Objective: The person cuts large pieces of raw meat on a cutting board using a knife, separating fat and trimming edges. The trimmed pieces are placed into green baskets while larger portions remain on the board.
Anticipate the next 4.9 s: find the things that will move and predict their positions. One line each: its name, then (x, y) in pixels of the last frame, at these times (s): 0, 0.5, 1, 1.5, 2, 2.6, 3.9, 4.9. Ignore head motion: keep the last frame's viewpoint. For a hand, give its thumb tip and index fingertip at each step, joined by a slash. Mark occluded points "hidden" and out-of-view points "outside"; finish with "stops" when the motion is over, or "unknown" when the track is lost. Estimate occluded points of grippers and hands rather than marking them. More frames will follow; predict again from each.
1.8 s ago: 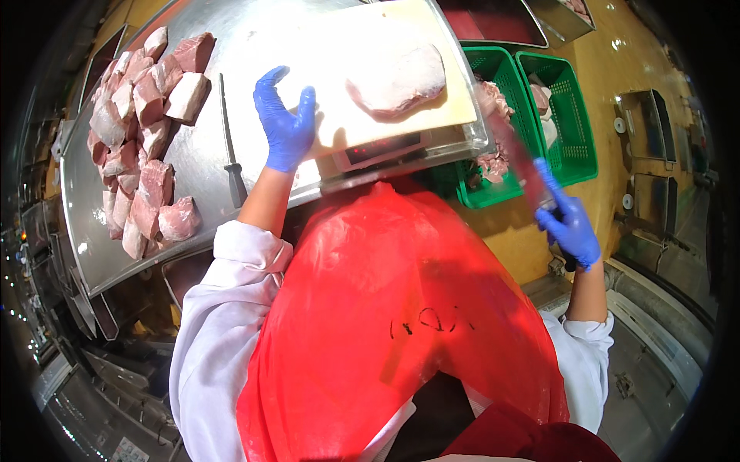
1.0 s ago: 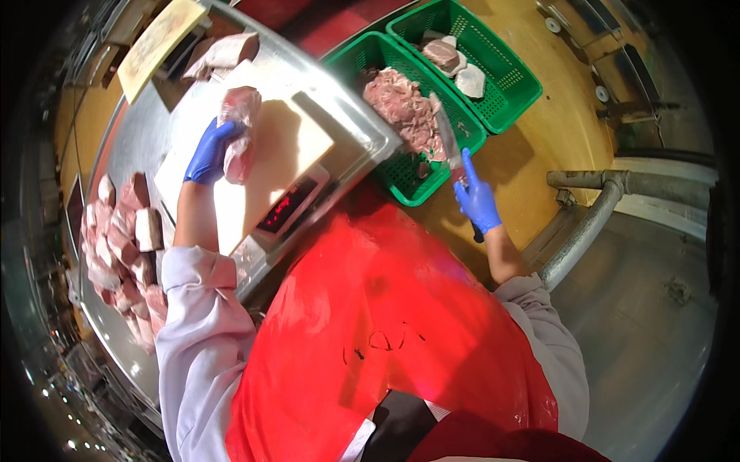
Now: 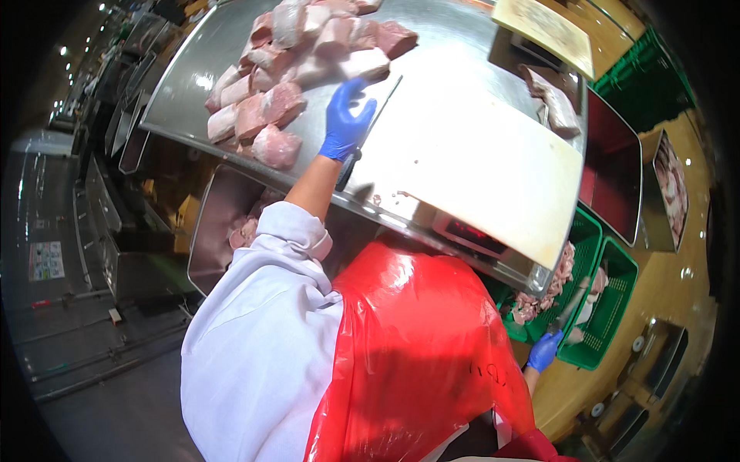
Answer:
large black-handled knife: (567, 313) (584, 293) (573, 310) (561, 341) (574, 335) (585, 339) (564, 323) (587, 264)
lean pink pork chunk: (283, 103) (283, 103) (292, 90) (351, 92) (518, 172) (511, 149) (501, 127) (530, 181)
left hand: (376, 103)/(362, 83) (290, 141)/(270, 123) (306, 104)/(290, 81) (340, 93)/(351, 78) (444, 122)/(447, 92) (531, 182)/(533, 168) (515, 120)/(503, 110) (491, 163)/(485, 160)
right hand: (551, 334)/(559, 331) (572, 304)/(582, 301) (558, 317)/(570, 315) (542, 346)/(556, 345) (558, 339)/(569, 334) (570, 342)/(579, 339) (559, 327)/(567, 324) (573, 279)/(581, 271)

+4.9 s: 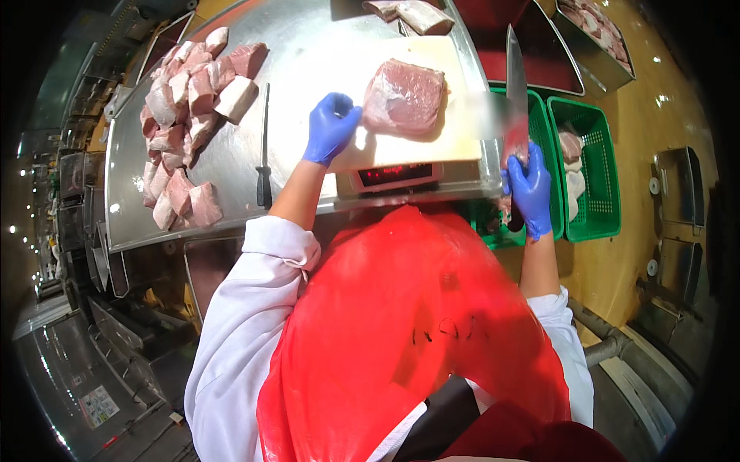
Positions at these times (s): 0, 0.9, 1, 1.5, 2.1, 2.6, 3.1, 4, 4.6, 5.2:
large black-handled knife: (516, 133) (402, 150) (404, 155) (418, 157) (511, 210) (477, 115) (433, 65) (444, 102) (374, 134) (381, 143)
small meat trimming: hidden hidden hidden (373, 128) (496, 98) hidden hidden hidden hidden hidden
left hand: (355, 109)/(352, 109) (363, 121)/(359, 123) (360, 121)/(356, 123) (351, 120)/(349, 121) (471, 50)/(469, 37) (365, 46)/(356, 39) (357, 84)/(382, 81) (356, 116)/(351, 115) (354, 120)/(351, 122) (350, 130)/(348, 122)
right hand: (510, 157)/(516, 144) (437, 193)/(412, 146) (442, 201)/(413, 153) (458, 200)/(424, 155) (500, 242)/(526, 208) (464, 124)/(476, 103) (424, 68)/(423, 59) (426, 124)/(438, 106) (405, 183)/(385, 133) (405, 194)/(395, 137)

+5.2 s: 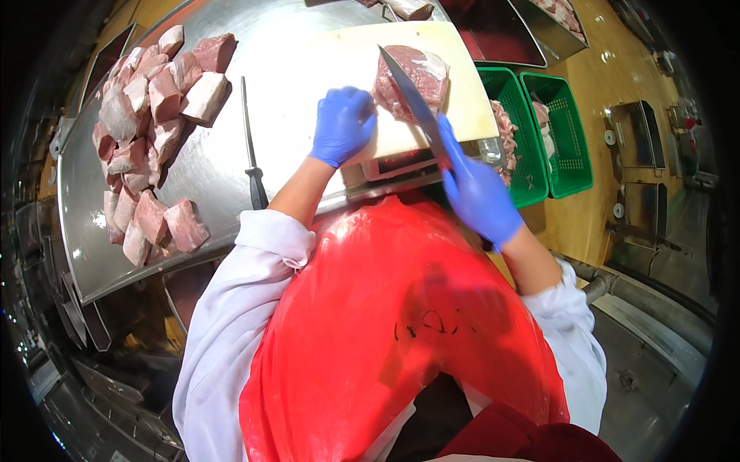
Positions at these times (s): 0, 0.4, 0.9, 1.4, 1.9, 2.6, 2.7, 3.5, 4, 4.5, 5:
large black-handled knife: (428, 125) (399, 122) (523, 188) (527, 168) (451, 93) (405, 101) (428, 120) (445, 162) (408, 74) (485, 201) (544, 192)
lean pink pork chunk: (412, 83) (418, 91) (418, 91) (453, 86) (440, 86) (443, 84) (441, 84) (439, 88) (445, 85) stops
small meat trimming: hidden (361, 98) (494, 45) hidden hidden hidden hidden hidden hidden hidden hidden
small meat trimming: hidden hidden hidden hidden hidden hidden hidden hidden (405, 104) (373, 63) (523, 76)
left hand: (370, 114)/(368, 105) (365, 94)/(359, 93) (496, 47)/(487, 31) (427, 110)/(459, 69) (406, 108)/(400, 110) (404, 112)/(399, 115) (396, 108)/(391, 113) (376, 95)/(366, 84) (404, 116)/(403, 109) (373, 68)/(367, 66) (516, 61)/(493, 53)
right hand: (452, 175)/(448, 119) (417, 170)/(413, 123) (521, 223)/(537, 184) (523, 196)/(538, 163) (464, 136)/(466, 96) (445, 140)/(420, 97) (457, 165)/(442, 119) (470, 221)/(462, 167) (427, 129)/(424, 85) (497, 250)/(503, 207) (532, 217)/(552, 193)

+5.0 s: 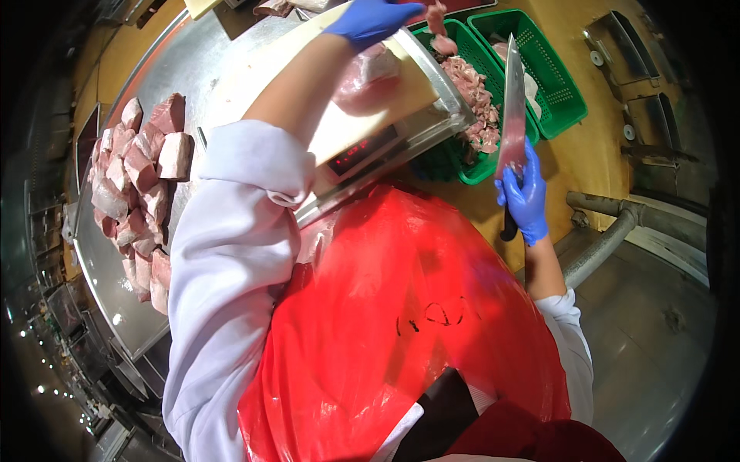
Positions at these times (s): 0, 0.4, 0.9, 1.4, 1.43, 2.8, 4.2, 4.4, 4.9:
large black-handled knife: (512, 139) (418, 72) (465, 76) (525, 111) (528, 113) (497, 92) (482, 95) (483, 108) (518, 106)
pork block with white skin: (175, 156) (175, 156) (175, 156) (175, 156) (175, 156) (175, 156) (183, 150) (188, 156) (212, 102)
left hand: (417, 9)/(396, 12) (269, 63)/(266, 59) (275, 116)/(277, 102) (371, 40)/(372, 20) (359, 37)/(356, 20) (344, 53)/(356, 52) (195, 159)/(168, 156) (197, 160)/(175, 165) (222, 119)/(206, 80)
right hand: (506, 171)/(523, 137) (412, 87)/(413, 67) (459, 77)/(459, 61) (520, 113)/(521, 102) (520, 114)/(522, 103) (494, 103)/(492, 90) (473, 117)/(483, 96) (473, 126)/(484, 106) (513, 117)/(516, 100)

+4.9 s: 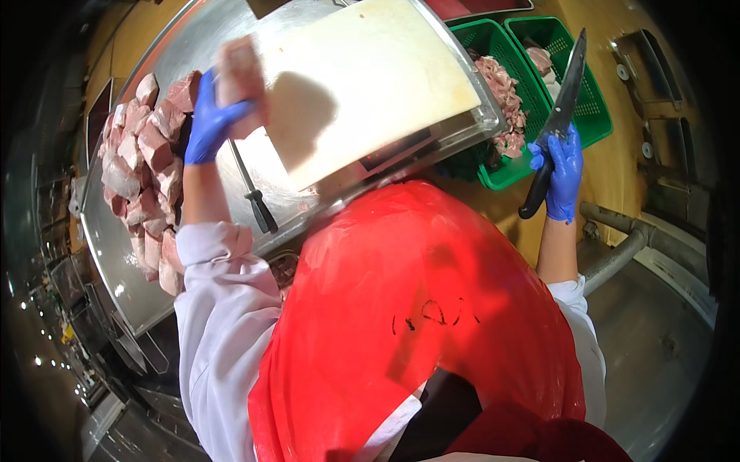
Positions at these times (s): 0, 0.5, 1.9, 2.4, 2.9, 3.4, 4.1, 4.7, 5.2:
large black-handled knife: (556, 125) (461, 74) (355, 107) (465, 115) (392, 114) (545, 112) (387, 47) (386, 174) (354, 62)
pork block with white skin: (242, 83) (375, 75) (385, 81) (397, 84) (397, 84) (397, 84) (336, 82) (356, 76) (374, 69)
thin fatty meat strip: hidden hidden hidden (336, 129) (347, 123) (434, 25) hidden hidden hidden
left hand: (251, 101)/(236, 58) (297, 96)/(224, 95) (347, 119)/(347, 124) (318, 139)/(312, 142) (340, 136)/(334, 134) (420, 13)/(400, 3) (284, 76)/(284, 60) (292, 79)/(286, 73) (334, 103)/(328, 100)
right hand: (550, 136)/(554, 118) (463, 115)/(469, 66) (422, 124)/(374, 104) (516, 135)/(476, 111) (451, 127)/(401, 108) (548, 147)/(550, 112) (379, 64)/(383, 28) (409, 224)/(399, 177) (352, 69)/(359, 27)

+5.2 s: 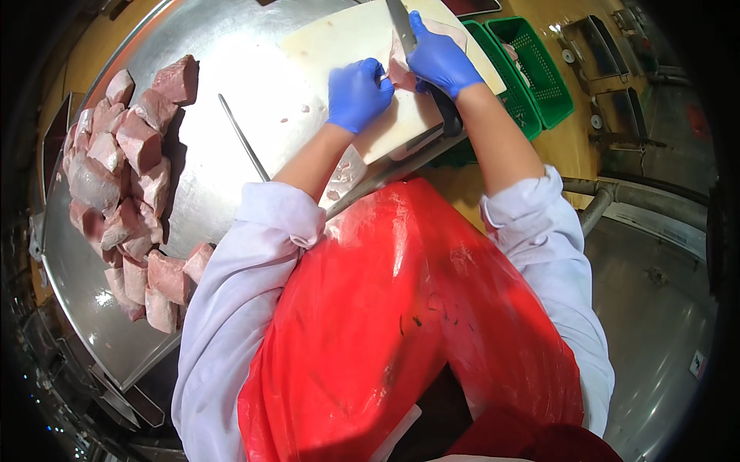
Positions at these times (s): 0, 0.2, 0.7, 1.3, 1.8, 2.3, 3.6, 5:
large black-handled knife: (410, 44) (401, 56) (430, 115) (405, 69) (473, 121) (544, 76) (453, 27) (416, 37)
pork block with white skin: (430, 52) (428, 49) (426, 54) (426, 54) (426, 54) (426, 54) (423, 50) (438, 31)
pink meat slice: hidden (393, 75) (387, 73) (373, 77) (368, 80) hidden hidden hidden
left hand: (388, 79)/(379, 77) (384, 79)/(376, 76) (377, 79)/(370, 78) (366, 86)/(357, 87) (370, 85)/(355, 69) (454, 35)/(435, 28) (400, 45)/(382, 29) (404, 62)/(395, 73)
right hand: (411, 49)/(417, 14) (406, 75)/(411, 42) (470, 169)/(446, 115) (433, 105)/(414, 64) (505, 155)/(488, 116) (537, 96)/(556, 64) (450, 37)/(445, 23) (431, 61)/(426, 21)

